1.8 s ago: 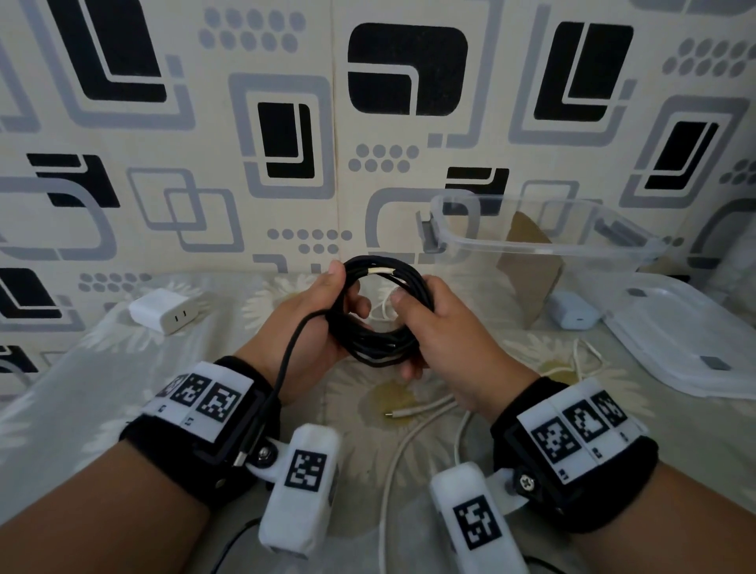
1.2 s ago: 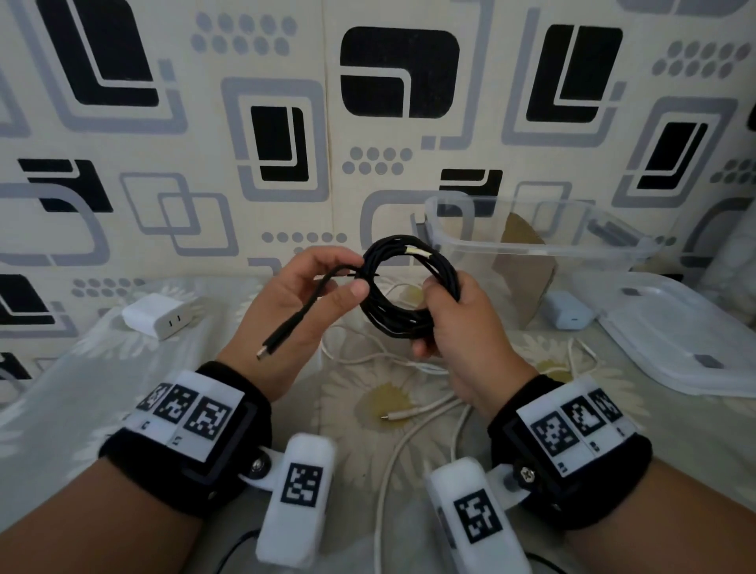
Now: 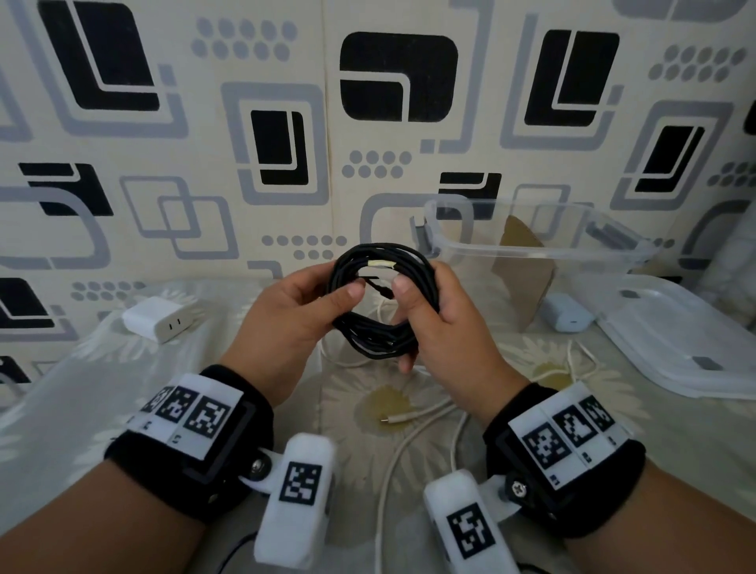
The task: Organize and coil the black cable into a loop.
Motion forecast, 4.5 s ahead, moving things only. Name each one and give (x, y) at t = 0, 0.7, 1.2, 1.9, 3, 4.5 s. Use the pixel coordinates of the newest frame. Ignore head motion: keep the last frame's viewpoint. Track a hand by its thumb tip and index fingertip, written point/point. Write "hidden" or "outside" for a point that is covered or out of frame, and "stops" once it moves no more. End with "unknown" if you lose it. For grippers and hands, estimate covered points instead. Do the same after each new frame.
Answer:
black cable: (382, 301) (370, 302) (365, 312) (366, 314) (368, 284) (378, 178)
left hand: (358, 285)/(362, 264) (352, 297)/(352, 259) (350, 289)/(351, 275) (356, 295)/(358, 275) (343, 273)/(348, 275) (323, 223)/(350, 239)
right hand: (392, 275)/(392, 274) (389, 280)/(389, 289) (385, 282)/(376, 299) (388, 283)/(374, 295) (403, 285)/(392, 284) (416, 180)/(424, 199)

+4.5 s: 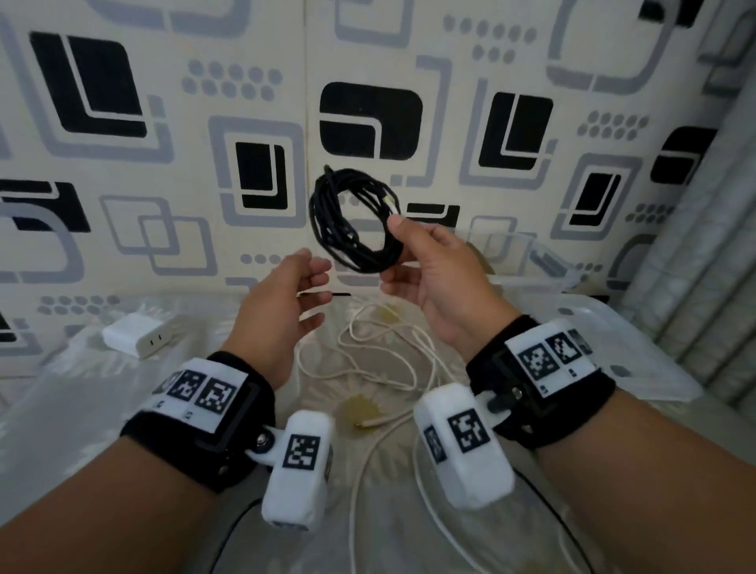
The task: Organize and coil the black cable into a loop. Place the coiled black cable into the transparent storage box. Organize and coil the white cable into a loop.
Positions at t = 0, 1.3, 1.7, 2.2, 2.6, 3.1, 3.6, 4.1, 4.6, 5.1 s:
black cable: (356, 220) (436, 273) (436, 291) (435, 314) stops
long white cable: (384, 349) (384, 349) (384, 349) (384, 349) (384, 349) (384, 349) (414, 386) (414, 371) (410, 282) (395, 333)
left hand: (306, 252)/(329, 267) (414, 260)/(424, 254) (413, 263)/(420, 256) (412, 249)/(411, 239) (396, 246)/(389, 245) (380, 390)/(378, 384) (371, 416)/(364, 417) (369, 410)/(368, 408) (338, 361)/(348, 353) (274, 254)/(271, 244)
right hand: (387, 221)/(393, 235) (449, 250)/(454, 254) (438, 283)/(449, 286) (423, 235)/(440, 247) (452, 268)/(476, 278) (432, 399)/(436, 391) (468, 395)/(458, 366) (451, 374)/(454, 376) (437, 301)/(436, 303) (435, 334)/(430, 332)

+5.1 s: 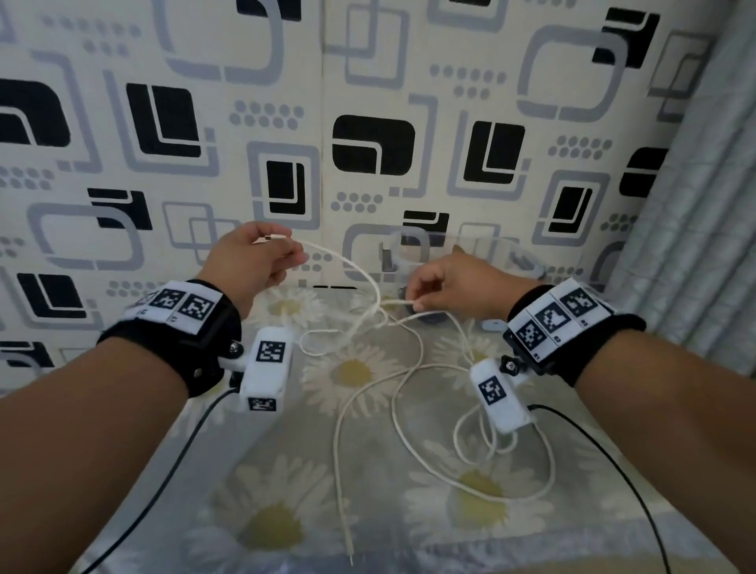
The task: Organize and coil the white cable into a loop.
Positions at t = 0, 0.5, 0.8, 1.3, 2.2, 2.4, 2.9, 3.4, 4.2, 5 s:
long white cable: (380, 303) (397, 285) (397, 276) (411, 277) (422, 258) (422, 265) (425, 257) (451, 262) (433, 273) (416, 284)
left hand: (291, 240)/(289, 232) (297, 238)/(279, 249) (344, 304)/(344, 289) (348, 284)/(334, 228) (331, 228)/(355, 231) (312, 192)/(320, 207) (233, 203)/(239, 219) (278, 252)/(281, 260) (391, 348)/(390, 321) (372, 275)/(364, 284)
right hand: (412, 306)/(409, 304) (435, 281)/(435, 283) (422, 272)/(423, 273) (425, 277)/(425, 277) (435, 275)/(436, 273) (438, 284)/(442, 282) (458, 274)/(461, 275) (488, 211)/(495, 214) (459, 210)/(464, 206) (449, 234)/(457, 237)

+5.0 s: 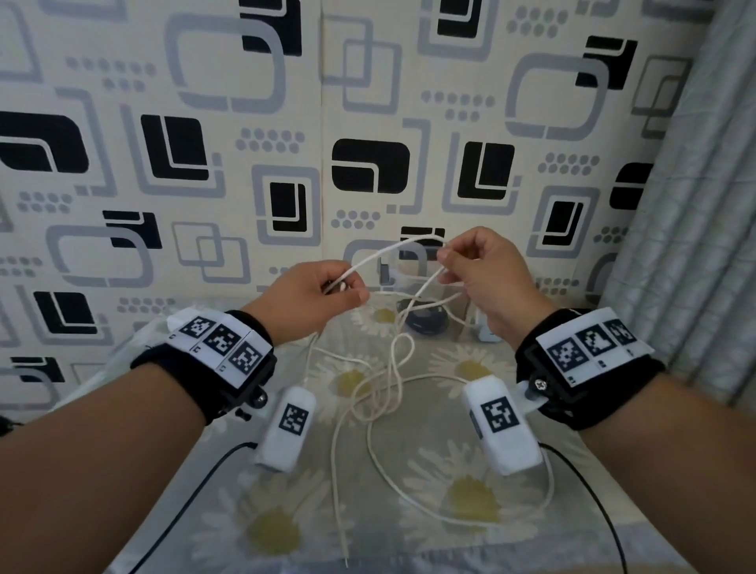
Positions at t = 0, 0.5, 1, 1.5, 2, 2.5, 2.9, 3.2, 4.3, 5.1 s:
white cable: (371, 420) (371, 420) (371, 420) (371, 420) (371, 420) (371, 420) (371, 420) (371, 420) (358, 430) (387, 230)
long white cable: (408, 296) (382, 273) (391, 258) (405, 260) (415, 260) (440, 260) (473, 233) (455, 240) (445, 289) (357, 358)
left hand: (367, 288)/(359, 297) (345, 237)/(345, 249) (321, 236)/(332, 259) (313, 268)/(294, 255) (383, 349)/(377, 337) (279, 225)/(262, 244) (265, 223)/(250, 245) (286, 270)/(262, 253) (341, 397)/(346, 387) (248, 235)/(251, 246)
right hand: (440, 249)/(447, 251) (386, 314)/(392, 334) (402, 293)/(399, 305) (433, 267)/(417, 271) (428, 266)/(434, 262) (470, 270)/(467, 267) (540, 230)/(551, 230) (501, 243)/(503, 243) (493, 317)/(484, 318) (428, 385)/(421, 384)

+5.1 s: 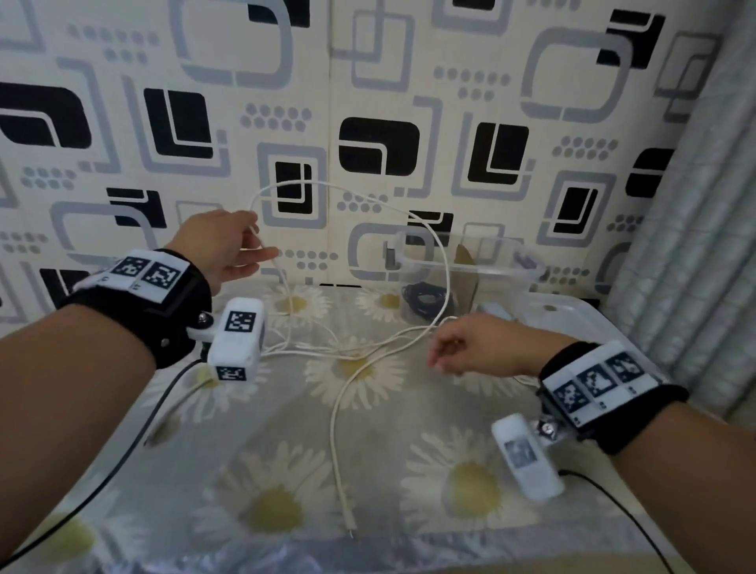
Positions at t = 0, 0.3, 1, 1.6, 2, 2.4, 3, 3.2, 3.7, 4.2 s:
white cable: (396, 207) (402, 219) (379, 260) (372, 247) (314, 349) (306, 282) (334, 263) (319, 251) (313, 283) (332, 299)
left hand: (252, 214)/(255, 225) (253, 236)/(255, 247) (301, 259)/(316, 277) (220, 203)/(225, 212) (224, 226)/(239, 220) (326, 277)/(332, 264) (308, 235)/(333, 243) (286, 227)/(304, 229) (288, 249)/(306, 244) (335, 277)/(348, 264)
right hand: (432, 370)/(425, 369) (370, 382)/(339, 367) (374, 275)/(376, 282) (416, 275)/(417, 281) (359, 358)/(346, 356) (346, 277)/(335, 274) (390, 246)/(389, 253) (371, 261)/(359, 260) (341, 311)/(330, 305) (339, 309)/(349, 307)

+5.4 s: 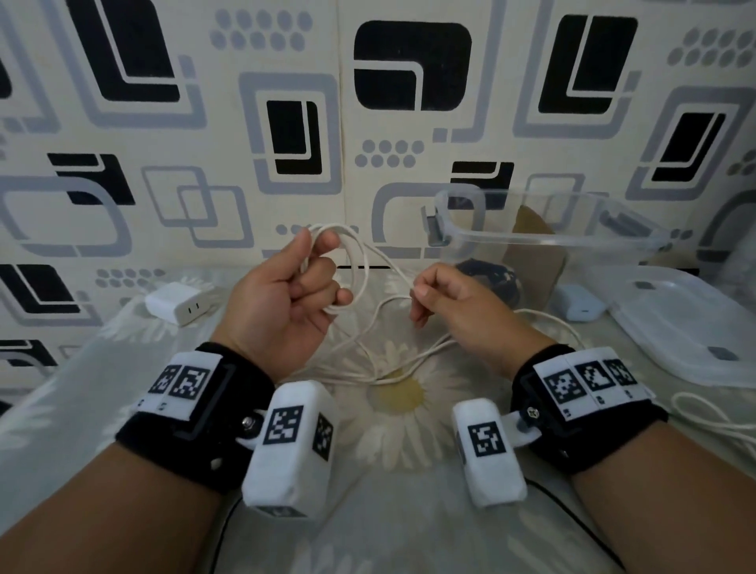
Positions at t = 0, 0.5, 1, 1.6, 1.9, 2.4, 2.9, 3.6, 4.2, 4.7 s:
white cable: (348, 264) (294, 247) (290, 250) (322, 297) (326, 296) (363, 295) (392, 279) (389, 299) (392, 296) (321, 250)
left hand: (308, 227)/(339, 242) (237, 218)/(263, 217) (232, 221)/(263, 218) (272, 224)/(294, 216) (302, 236)/(325, 221) (361, 271)/(394, 272) (391, 283)/(413, 296) (383, 267)/(417, 305) (366, 247)/(374, 277) (272, 218)/(278, 243)
right hand: (417, 288)/(413, 300) (423, 290)/(422, 288) (408, 313)/(403, 312) (382, 349)/(372, 340) (379, 334)/(368, 325) (387, 289)/(382, 272) (398, 275)/(401, 263) (408, 255)/(399, 295) (405, 262)/(389, 280) (405, 287)/(399, 276)

